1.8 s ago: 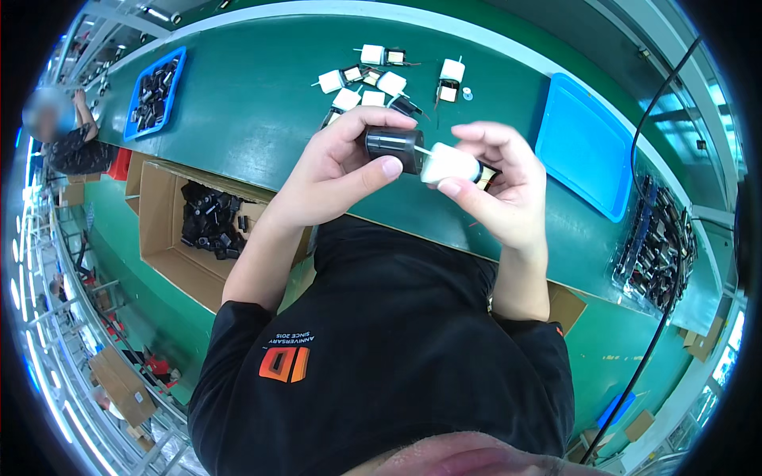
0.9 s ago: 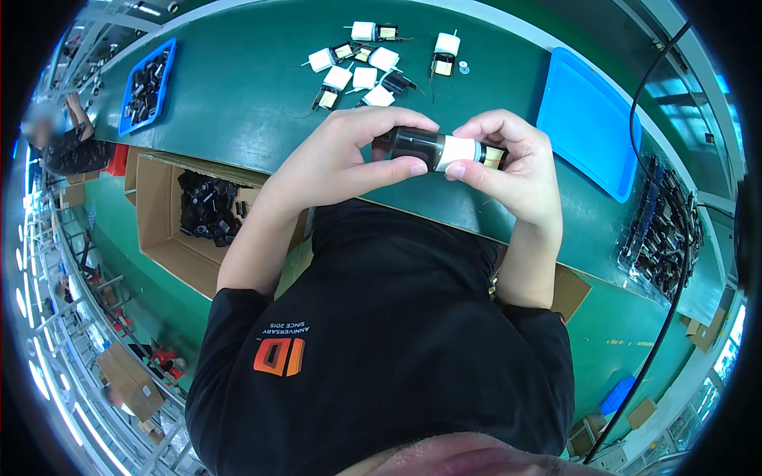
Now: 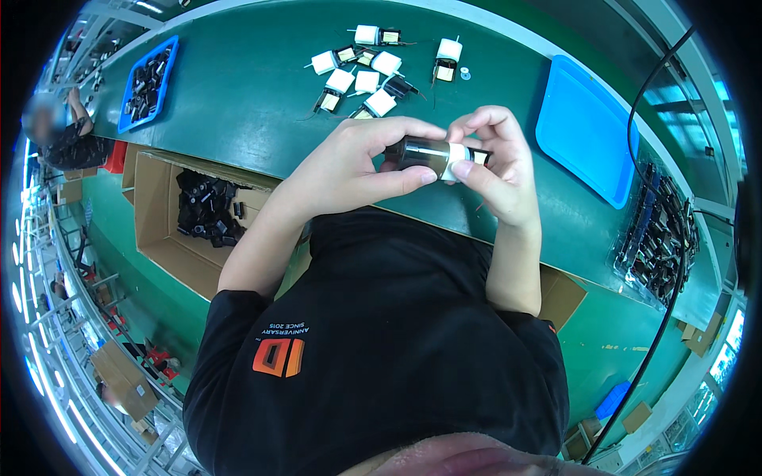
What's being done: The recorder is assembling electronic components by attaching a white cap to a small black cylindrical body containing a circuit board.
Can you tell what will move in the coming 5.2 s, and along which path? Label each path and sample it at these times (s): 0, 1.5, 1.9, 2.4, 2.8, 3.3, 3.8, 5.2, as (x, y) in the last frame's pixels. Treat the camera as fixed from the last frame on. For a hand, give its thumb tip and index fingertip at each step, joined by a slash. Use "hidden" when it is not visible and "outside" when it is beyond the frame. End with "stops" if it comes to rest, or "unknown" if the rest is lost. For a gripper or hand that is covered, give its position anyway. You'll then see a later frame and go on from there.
dark translucent shell: (419, 156) (498, 190) (490, 167) (496, 169) (480, 170) (527, 170) hidden hidden
white-capped core with black base: (464, 161) hidden hidden (482, 130) (463, 133) (534, 148) hidden hidden
left hand: (422, 185)/(435, 148) (491, 211)/(517, 168) (471, 181)/(500, 149) (480, 226)/(483, 93) (467, 215)/(464, 100) (193, 181)/(190, 176) (284, 244)/(277, 231) (366, 164)/(382, 120)
right hand: (457, 165)/(465, 125) (498, 170)/(462, 131) (488, 188)/(496, 108) (488, 191)/(504, 129) (477, 202)/(490, 134) (534, 198)/(535, 155) (541, 203)/(541, 197) (442, 174)/(451, 136)

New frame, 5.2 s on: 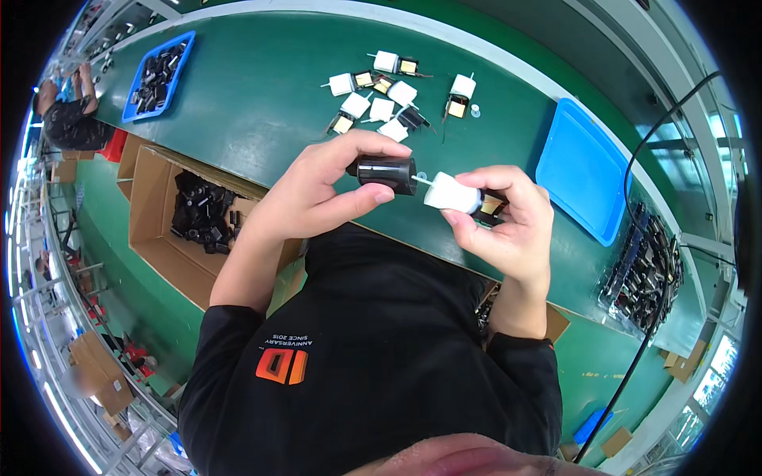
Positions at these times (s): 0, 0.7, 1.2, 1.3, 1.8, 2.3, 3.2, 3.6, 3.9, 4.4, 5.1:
dark translucent shell: (385, 174) (422, 194) (434, 184) (436, 182) (498, 213) stops
left hand: (384, 195)/(404, 155) (420, 211)/(440, 178) (432, 207)/(449, 170) (437, 223)/(454, 167) (482, 229)/(515, 187) (495, 232)/(513, 187) (485, 228)/(509, 183) (489, 232)/(512, 184) (489, 232)/(512, 181) (488, 235)/(512, 186) (482, 228)/(510, 185)
right hand: (454, 211)/(468, 177) (463, 218)/(462, 192) (460, 202)/(470, 174) (473, 199)/(477, 169) (504, 190)/(498, 171) (505, 188)/(498, 173) (517, 199)/(498, 173) (518, 200)/(503, 173) (509, 197)/(504, 169) (509, 201)/(501, 179) (517, 194)/(499, 172)

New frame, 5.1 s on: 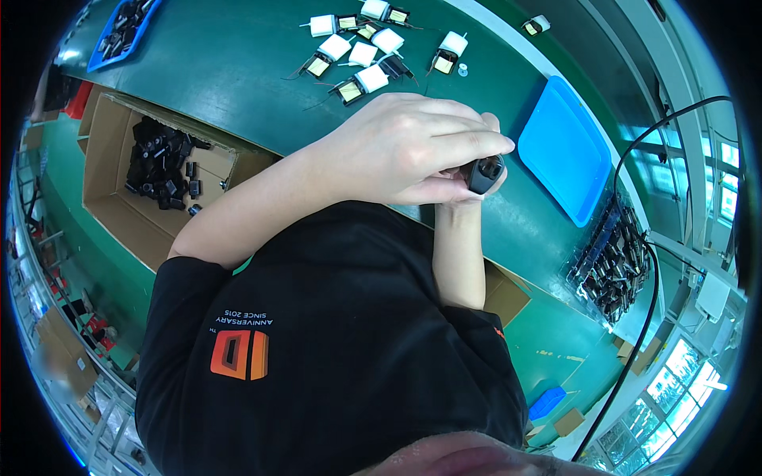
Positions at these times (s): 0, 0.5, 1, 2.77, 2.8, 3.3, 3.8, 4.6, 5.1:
dark translucent shell: (483, 174) (467, 156) (494, 139) hidden hidden hidden hidden hidden hidden
white-capped core with black base: hidden (482, 77) (485, 95) hidden hidden hidden hidden hidden hidden
white-capped core with black base: (536, 25) (536, 25) (536, 25) hidden hidden (416, 16) (408, 34) stops
dark translucent shell: hidden hidden hidden hidden hidden hidden (176, 167) (262, 51) (381, 96)
white-capped core with black base: hidden outside outside outside outside outside outside (474, 97) (538, 43)
left hand: (465, 188)/(504, 144) (452, 159)/(502, 135) (489, 183)/(503, 71) (237, 196)/(216, 190) (237, 198)/(217, 193) (226, 203)/(219, 200) (182, 165)/(193, 148) (261, 78)/(292, 20) (389, 128)/(407, 84)
right hand: (504, 157)/(486, 132) (456, 179)/(494, 93) (493, 174)/(497, 101) (572, 67)/(582, 65) (575, 70)/(584, 68) (447, 45)/(446, 34) outside/(513, 0) (486, 125)/(496, 106) (438, 145)/(458, 116)

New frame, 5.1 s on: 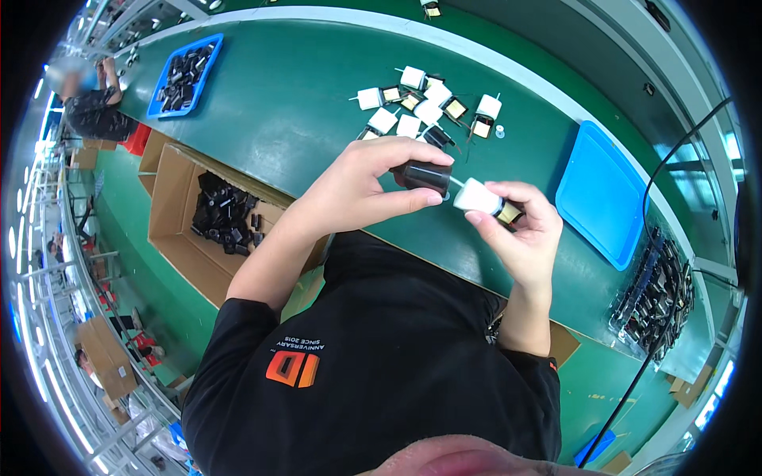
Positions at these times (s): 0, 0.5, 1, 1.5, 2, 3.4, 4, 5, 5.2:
dark translucent shell: (423, 176) (453, 207) (459, 201) (509, 234) (506, 242) (501, 241) (544, 219) (539, 220) (537, 236)
white-capped core with black base: (487, 203) (498, 218) (497, 212) hidden hidden hidden (517, 166) (515, 173) (522, 184)
left hand: (431, 204)/(445, 164) (455, 227)/(473, 196) (465, 232)/(483, 183) (506, 261)/(531, 207) (502, 266)/(529, 215) (481, 264)/(519, 192) (508, 259)/(538, 173) (508, 229)/(537, 182) (512, 279)/(538, 171)
right hand: (475, 216)/(491, 188) (484, 230)/(491, 204) (488, 219)/(493, 194) (519, 216)/(510, 191) (514, 221)/(509, 202) (478, 261)/(506, 188) (552, 259)/(531, 169) (550, 258)/(528, 180) (536, 268)/(533, 185)

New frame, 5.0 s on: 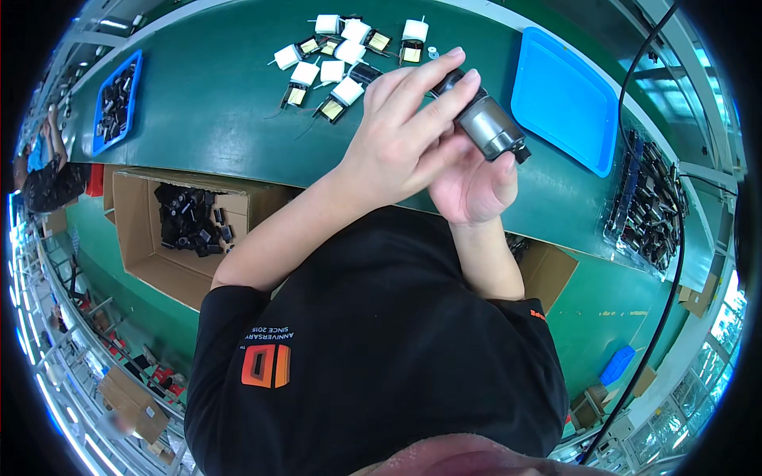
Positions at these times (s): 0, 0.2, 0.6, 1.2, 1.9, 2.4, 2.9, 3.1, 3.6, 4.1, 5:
dark translucent shell: (491, 127) (491, 143) (502, 174) hidden hidden hidden hidden hidden hidden hidden hidden
white-capped core with black base: (452, 86) (462, 95) (476, 129) hidden hidden hidden hidden hidden hidden hidden hidden
dark translucent shell: hidden hidden hidden hidden hidden hidden hidden hidden hidden (172, 217) (378, 135)
white-capped core with black base: outside outside outside outside outside outside (369, 122) (346, 136) (373, 106) (388, 92) (421, 135)
left hand: (459, 146)/(475, 84) (474, 198)/(470, 69) (458, 216)/(470, 97) (213, 224)/(213, 226) (267, 207)/(253, 198) (271, 193)/(259, 175) (276, 204)/(271, 192) (279, 214)/(276, 204) (257, 192)/(244, 179) (180, 210)/(167, 210) (381, 161)/(392, 122)
right hand: (514, 166)/(468, 88) (498, 180)/(474, 92) (496, 223)/(490, 145) (534, 122)/(536, 104) outside/(531, 2) outside (503, 134)/(510, 92) (479, 139)/(485, 99) (452, 143)/(462, 110) (463, 132)/(465, 109) (430, 158)/(431, 126)

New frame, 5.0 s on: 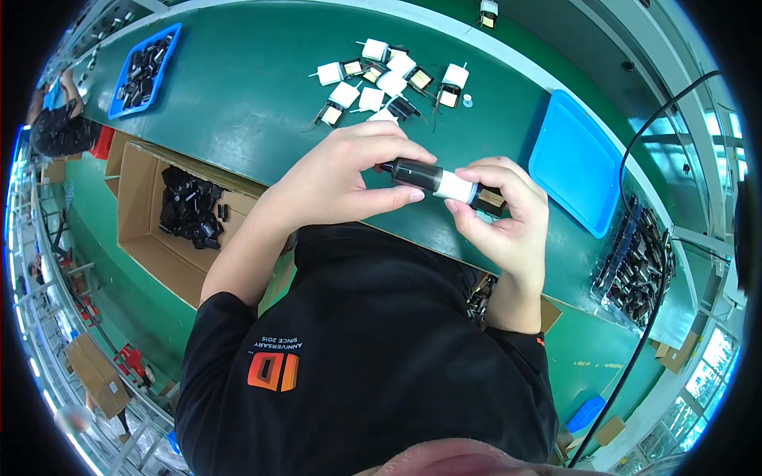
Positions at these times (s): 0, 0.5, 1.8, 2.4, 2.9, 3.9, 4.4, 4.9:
dark translucent shell: (413, 174) (425, 184) (502, 217) (497, 214) (498, 211) (489, 201) (503, 207) (492, 212)
white-capped core with black base: (470, 193) (482, 196) hidden hidden hidden (486, 157) (489, 178) (496, 186)
left hand: (411, 198)/(429, 165) (421, 210)/(434, 180) (491, 232)/(522, 195) (487, 234)/(518, 196) (488, 234)/(521, 193) (485, 253)/(498, 115) (498, 262)/(514, 141) (494, 278)/(521, 139)
right hand: (456, 204)/(465, 176) (460, 204)/(469, 181) (499, 188)/(492, 165) (511, 192)/(502, 172) (499, 193)/(501, 166) (477, 234)/(489, 154) (501, 250)/(513, 175) (472, 238)/(509, 177)

